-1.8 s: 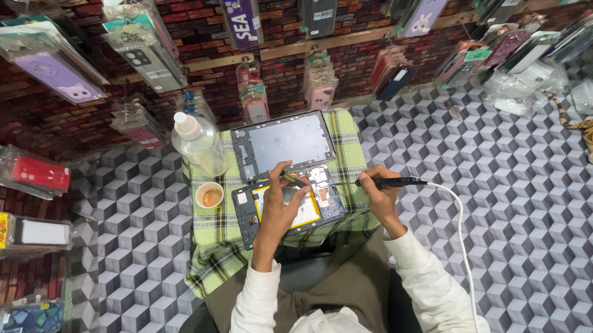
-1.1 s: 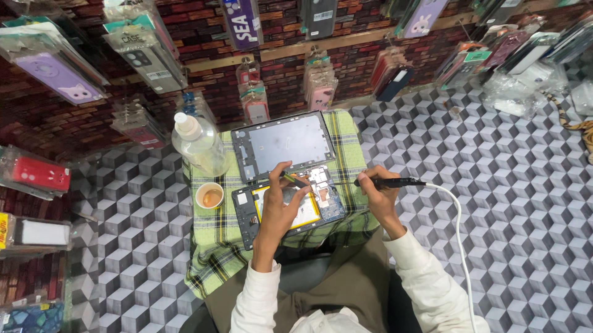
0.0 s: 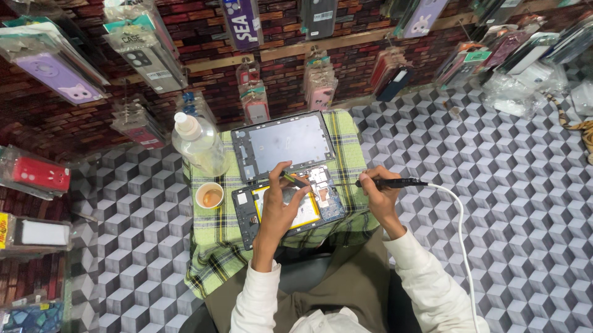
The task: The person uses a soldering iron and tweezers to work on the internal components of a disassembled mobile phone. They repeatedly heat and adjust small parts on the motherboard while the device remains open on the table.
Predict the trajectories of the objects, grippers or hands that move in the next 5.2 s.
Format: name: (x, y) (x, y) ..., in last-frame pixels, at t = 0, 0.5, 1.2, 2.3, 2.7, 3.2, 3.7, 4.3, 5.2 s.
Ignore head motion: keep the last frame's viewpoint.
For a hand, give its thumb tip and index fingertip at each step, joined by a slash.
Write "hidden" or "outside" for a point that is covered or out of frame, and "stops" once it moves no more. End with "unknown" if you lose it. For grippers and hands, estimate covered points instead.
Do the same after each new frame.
black soldering iron with white cord: (385, 183) (383, 184) (380, 184) (376, 178) (375, 179) (373, 191) stops
right hand: (362, 175)/(365, 184) (360, 176)/(364, 186) (357, 177)/(362, 187) (351, 178)/(353, 180) (349, 179)/(353, 183) (346, 186)/(355, 191) stops

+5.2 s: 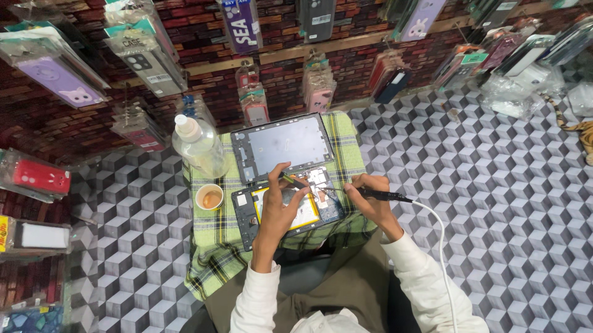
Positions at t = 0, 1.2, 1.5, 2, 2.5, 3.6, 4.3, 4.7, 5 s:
right hand: (346, 185)/(358, 192) (357, 180)/(366, 192) (359, 181)/(369, 194) stops

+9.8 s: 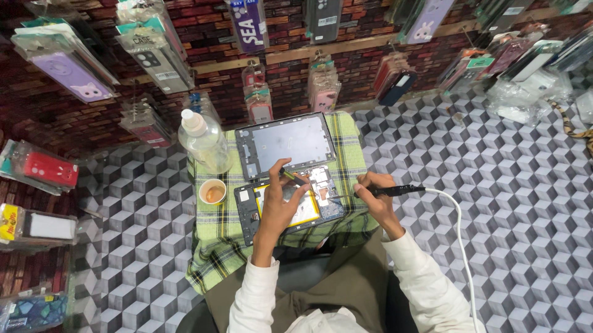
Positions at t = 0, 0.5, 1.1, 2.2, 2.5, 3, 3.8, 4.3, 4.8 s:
black soldering iron with white cord: (382, 191) (381, 191) (381, 191) (381, 191) (381, 190) (380, 191) (381, 189) (370, 186) (347, 188)
left hand: (309, 188)/(290, 160) (309, 188)/(289, 160) (307, 188)/(288, 161) (308, 188)/(288, 160) (307, 188)/(288, 160) (308, 187)/(288, 158) (304, 183)/(279, 157) (291, 179)/(284, 162) (292, 180)/(287, 157)
right hand: (357, 186)/(370, 194) (356, 186)/(369, 194) (356, 186)/(368, 194) (355, 185)/(368, 193) (355, 185)/(368, 193) (355, 186)/(367, 193) (355, 182)/(360, 186) (354, 178)/(353, 166) (326, 201)/(334, 193)

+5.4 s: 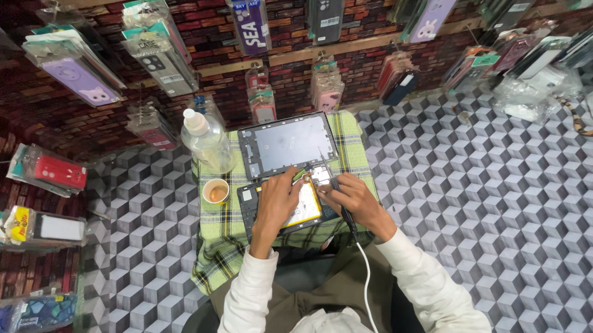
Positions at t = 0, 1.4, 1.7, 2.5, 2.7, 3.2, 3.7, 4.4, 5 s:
black soldering iron with white cord: (338, 193) (338, 192) (339, 192) (339, 194) (339, 195) (339, 194) (339, 194) (357, 188) (369, 183)
right hand: (322, 194)/(332, 196) (321, 197)/(329, 195) (321, 195)/(332, 196) (321, 197)/(332, 197) (321, 199)/(333, 199) (322, 199)/(330, 197) (322, 198)/(331, 197) (335, 186)/(340, 188) (358, 176)/(361, 164)

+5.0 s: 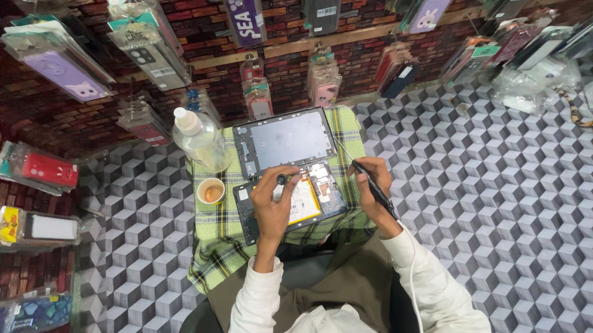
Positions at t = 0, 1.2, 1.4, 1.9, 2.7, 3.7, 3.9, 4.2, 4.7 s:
green and black precision screwdriver: (286, 179) (283, 186) (282, 188) (284, 198) (277, 208) (287, 161) (291, 159) (297, 160) (283, 165)
left hand: (297, 176)/(295, 168) (300, 179)/(303, 170) (300, 182)/(302, 173) (302, 190)/(303, 181) (296, 198)/(298, 189) (289, 165)/(297, 151) (285, 162)/(288, 149) (294, 162)/(295, 154) (299, 196)/(309, 180)
right hand: (358, 173)/(360, 160) (349, 173)/(351, 177) (343, 175)/(345, 178) (344, 174)/(346, 178) (344, 178)/(346, 181) (352, 173)/(355, 178) (351, 173)/(354, 179) (352, 173)/(354, 178) (348, 178)/(352, 182)

